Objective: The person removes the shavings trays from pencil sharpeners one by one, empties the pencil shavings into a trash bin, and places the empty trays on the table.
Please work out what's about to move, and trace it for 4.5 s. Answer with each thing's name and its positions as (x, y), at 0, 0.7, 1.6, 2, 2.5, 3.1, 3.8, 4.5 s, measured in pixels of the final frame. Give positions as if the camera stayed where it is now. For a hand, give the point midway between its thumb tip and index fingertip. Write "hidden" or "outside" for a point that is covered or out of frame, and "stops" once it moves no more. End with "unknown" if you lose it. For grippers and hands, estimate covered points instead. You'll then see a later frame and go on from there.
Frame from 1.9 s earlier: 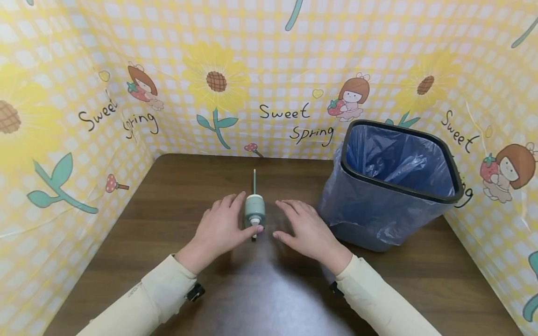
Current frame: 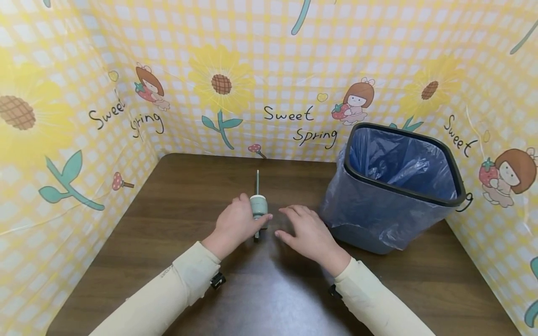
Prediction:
green pencil sharpener with pencil inserted: (259, 211) (259, 211) (259, 207) (260, 207) (259, 207) (258, 208) (254, 202) (251, 202)

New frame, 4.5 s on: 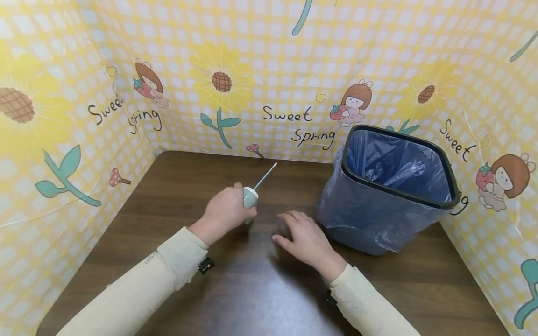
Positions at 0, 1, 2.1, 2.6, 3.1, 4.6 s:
green pencil sharpener with pencil inserted: (248, 201) (239, 200) (238, 206) (240, 211) (241, 214) (247, 219)
left hand: (239, 202) (229, 201) (229, 206) (234, 210) (236, 213) (240, 220)

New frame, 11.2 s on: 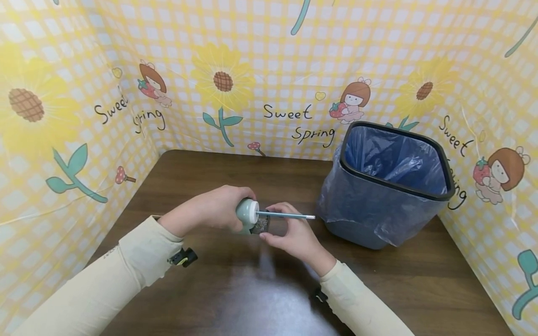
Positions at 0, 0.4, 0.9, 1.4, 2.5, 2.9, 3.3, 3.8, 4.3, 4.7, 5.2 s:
green pencil sharpener with pencil inserted: (246, 214) (246, 213) (244, 213) (243, 213) (238, 208) stops
left hand: (239, 214) (239, 213) (237, 212) (236, 211) (232, 206) stops

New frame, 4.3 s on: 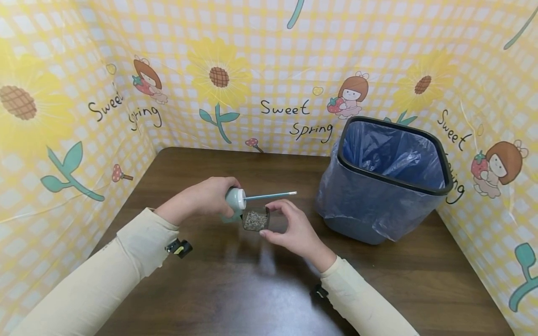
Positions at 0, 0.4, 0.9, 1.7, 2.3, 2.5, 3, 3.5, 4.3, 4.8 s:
green pencil sharpener with pencil inserted: (234, 203) (234, 203) (234, 205) (233, 208) (234, 210) (233, 212) (233, 214) stops
left hand: (227, 201) (228, 201) (228, 202) (227, 204) (228, 207) (227, 209) (227, 210) stops

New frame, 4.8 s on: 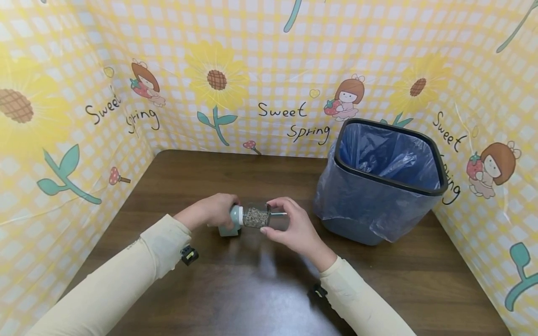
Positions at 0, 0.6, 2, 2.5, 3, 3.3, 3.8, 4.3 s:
translucent dark shavings tray: (256, 216) (255, 216) (257, 216) (256, 214) (256, 212) (257, 211) (258, 208) (260, 205)

